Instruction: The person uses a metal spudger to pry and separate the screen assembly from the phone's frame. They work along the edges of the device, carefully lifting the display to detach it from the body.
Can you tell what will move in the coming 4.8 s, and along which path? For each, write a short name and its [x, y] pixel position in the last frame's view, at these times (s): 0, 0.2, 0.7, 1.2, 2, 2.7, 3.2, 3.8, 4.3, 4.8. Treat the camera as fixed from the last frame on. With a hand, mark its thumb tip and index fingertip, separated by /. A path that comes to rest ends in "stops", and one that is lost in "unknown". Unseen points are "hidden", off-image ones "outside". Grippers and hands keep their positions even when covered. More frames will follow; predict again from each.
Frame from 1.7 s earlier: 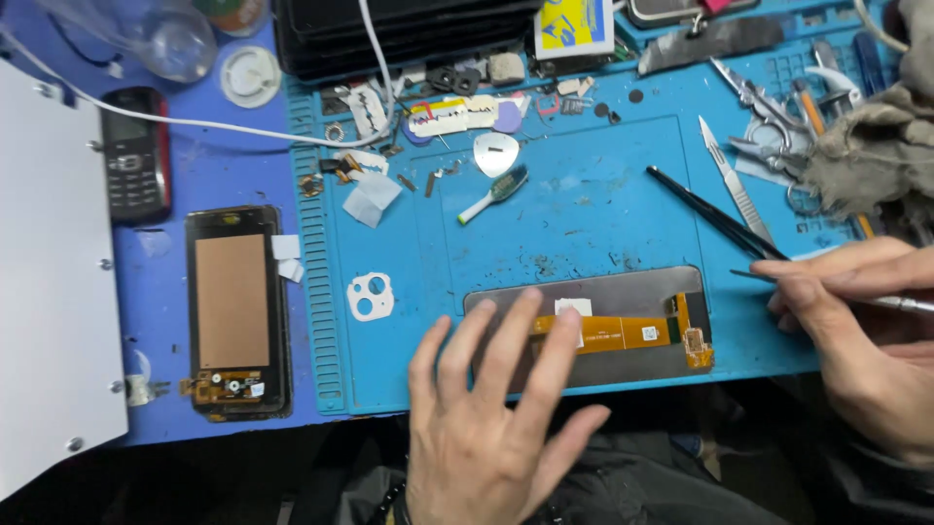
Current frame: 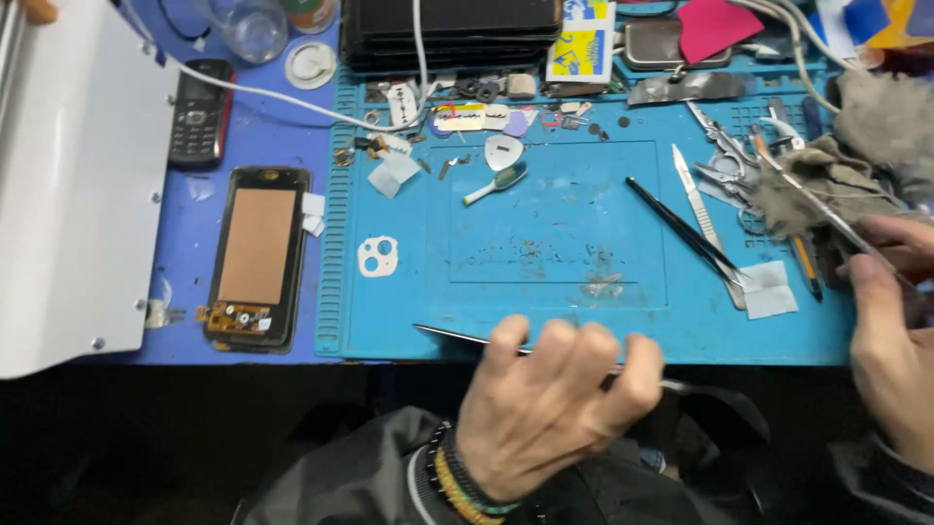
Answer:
phone screen assembly with orange flex cable: [547, 357] [486, 406] [242, 338] [50, 385] [27, 420] [103, 409] [165, 390] [253, 385] [325, 386] [342, 408]
metal spudger: [825, 211] [814, 231] [808, 245] stops
gray cloth rag: [825, 187] [825, 187] [825, 157] [688, 197] [454, 266] outside [714, 427] outside [738, 385] [708, 279]
left hand: [603, 350]/[636, 347] [552, 366]/[474, 287] [209, 345]/[285, 206] outside/[112, 231] outside/[100, 256] [28, 445]/[153, 261] [131, 364]/[181, 293] [245, 392]/[291, 274] [344, 318]/[378, 349] [341, 374]/[372, 318]
right hand: [861, 252]/[863, 219] [847, 255]/[865, 230] [845, 156]/[851, 102] unknown

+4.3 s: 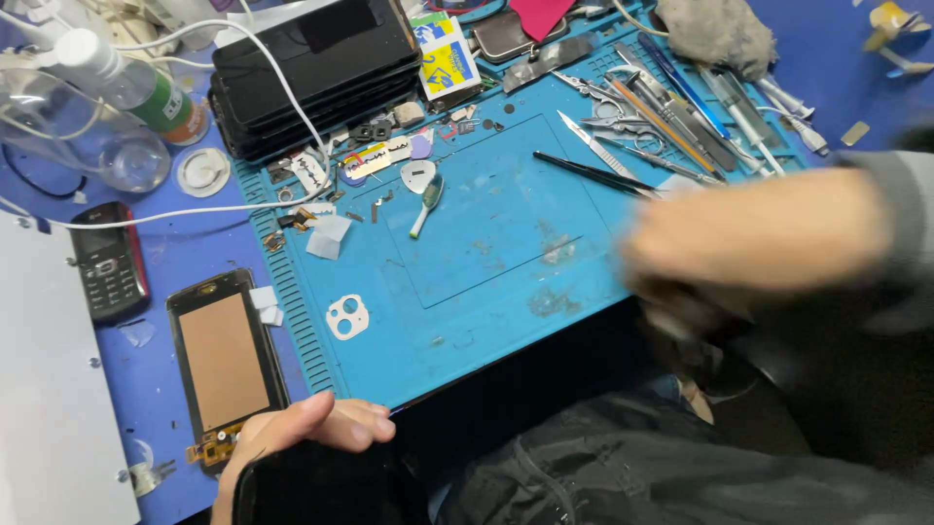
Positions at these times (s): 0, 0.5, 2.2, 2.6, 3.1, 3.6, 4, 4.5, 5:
phone screen assembly with orange flex cable: [321, 493] [340, 499] [428, 423] [483, 375] [531, 333] [548, 354] [554, 366] [551, 361] [551, 359]
metal spudger: [674, 166] [674, 166] [674, 166] [674, 166] [674, 166] [674, 166] [674, 166] [663, 198] [644, 205]
gray cloth rag: [674, 314] [607, 238] [785, 44] [722, 59] [658, 98] stops
left hand: [315, 417]/[360, 431] [327, 467]/[338, 399] [482, 441]/[474, 350] [585, 431]/[624, 406] [625, 398]/[626, 375] [567, 348]/[576, 311] [568, 368]/[576, 322] [568, 348]/[571, 321] [568, 344]/[566, 313]
right hand: [694, 317]/[709, 301] [676, 222]/[638, 254] [833, 14]/outside [755, 56]/[741, 25] [682, 142]/[670, 106] [656, 224]/[668, 209] [730, 164]/[730, 148] [668, 203]/[668, 192] [639, 220]/[626, 229]

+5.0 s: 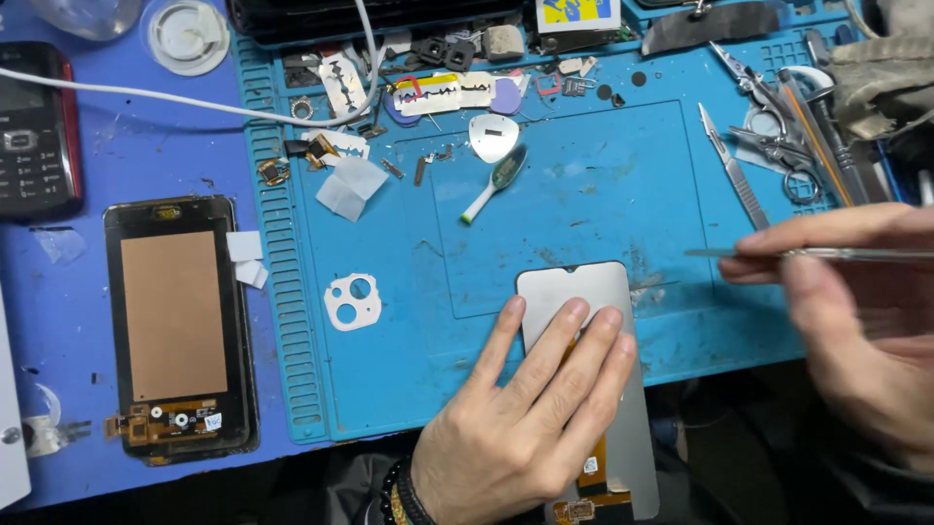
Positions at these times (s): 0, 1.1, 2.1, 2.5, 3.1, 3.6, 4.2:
phone screen assembly with orange flex cable: [588, 394] [580, 371] [587, 384] [587, 386] [580, 390] stops
metal spudger: [832, 255] [700, 267] [695, 268] [694, 273] [679, 268] [728, 291] [660, 268]
left hand: [617, 384]/[631, 346] [627, 373]/[628, 338] [634, 373]/[634, 349] [633, 367]/[628, 352] [622, 370]/[623, 357] stops
right hand: [780, 250]/[745, 248] [698, 304]/[718, 307] [692, 298]/[691, 298] [726, 315]/[674, 291] [700, 305]/[703, 300] [753, 303]/[699, 302] [678, 293]/[674, 311]

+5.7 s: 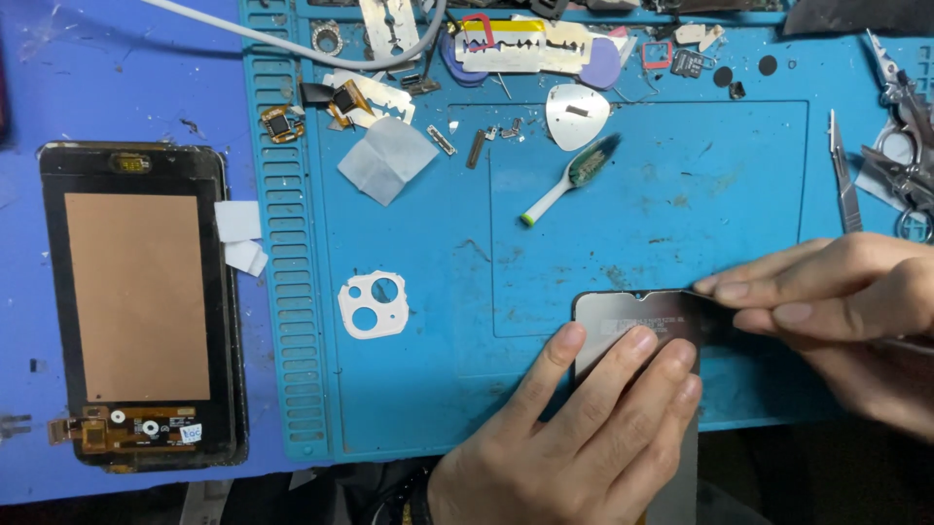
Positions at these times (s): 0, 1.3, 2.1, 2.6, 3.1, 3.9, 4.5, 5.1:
metal spudger: [825, 330] [822, 321] [842, 308] [821, 305] [797, 304] [795, 308] [804, 299] [829, 299]
left hand: [697, 411]/[693, 401] [696, 411]/[690, 395] [694, 411]/[692, 391] [689, 409]/[687, 385] [679, 423]/[689, 386] [676, 431]/[693, 389] [682, 428]/[692, 391] [690, 413]/[695, 395]
right hand: [772, 338]/[790, 331] [753, 316]/[725, 314] [778, 327]/[760, 305] [761, 308]/[750, 316] [716, 303]/[734, 317] [748, 325]/[750, 309] [736, 312]/[727, 308] [812, 304]/[796, 293]

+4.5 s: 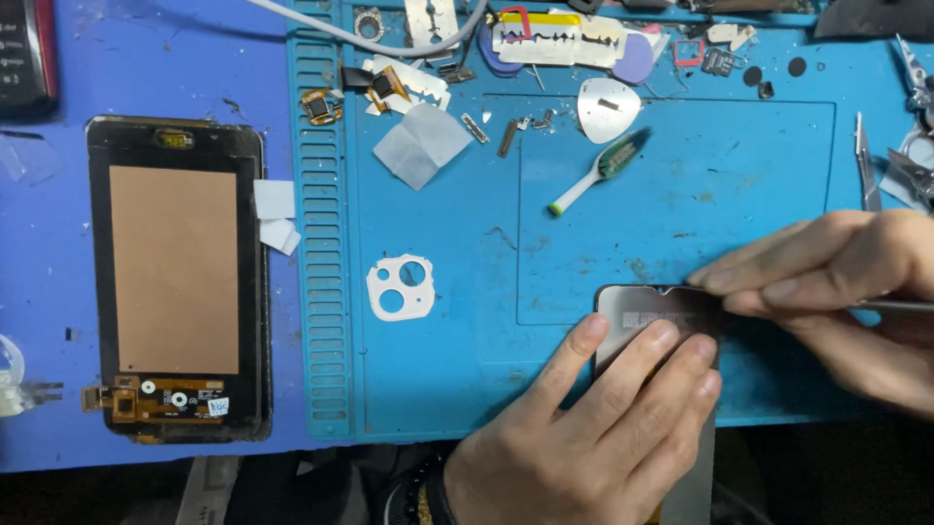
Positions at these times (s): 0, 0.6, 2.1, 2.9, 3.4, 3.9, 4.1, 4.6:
metal spudger: [832, 302] [854, 303] [860, 309] [858, 305] [856, 304] [861, 298] [853, 296] [819, 296]
left hand: [706, 423]/[716, 388] [714, 409]/[719, 392] [718, 406]/[718, 388] [718, 399]/[711, 395] [711, 402]/[710, 393] stops
right hand: [760, 312]/[751, 308] [837, 308]/[821, 296] [810, 323]/[778, 304] [804, 315]/[759, 290] [792, 300]/[762, 288] [786, 299]/[754, 287] [795, 316]/[752, 283] [754, 304]/[720, 303]

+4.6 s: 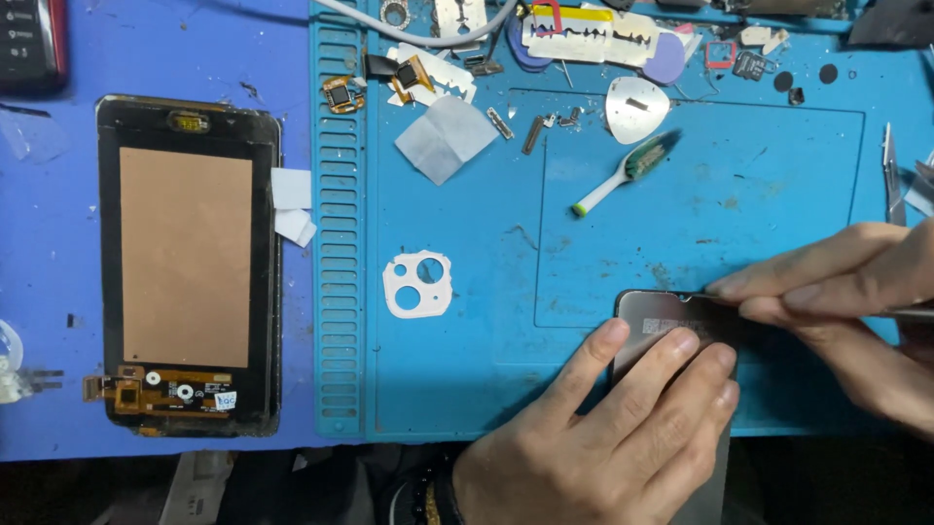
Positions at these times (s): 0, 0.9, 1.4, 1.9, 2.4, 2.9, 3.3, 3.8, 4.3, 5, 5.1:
metal spudger: [839, 309] [830, 320] [855, 299] [824, 326] [830, 315] [830, 323] [817, 324] [832, 324] [819, 325] [818, 299] [813, 303]
left hand: [728, 417]/[729, 398] [718, 431]/[730, 402] [720, 427]/[726, 418] [737, 452]/[736, 425] [729, 445]/[732, 431] [722, 457]/[728, 434] [729, 446]/[728, 433] [728, 442]/[721, 435] [730, 444]/[724, 434] [726, 448]/[725, 438] [722, 458]/[728, 431]
right hand: [771, 316]/[736, 314] [769, 308]/[746, 302] [799, 284]/[813, 290] [776, 310]/[754, 313] [780, 284]/[764, 307] [778, 290]/[768, 313] [749, 286]/[747, 319] [786, 292]/[774, 322] [738, 287]/[722, 318] [757, 285]/[751, 308] [734, 270]/[720, 295]

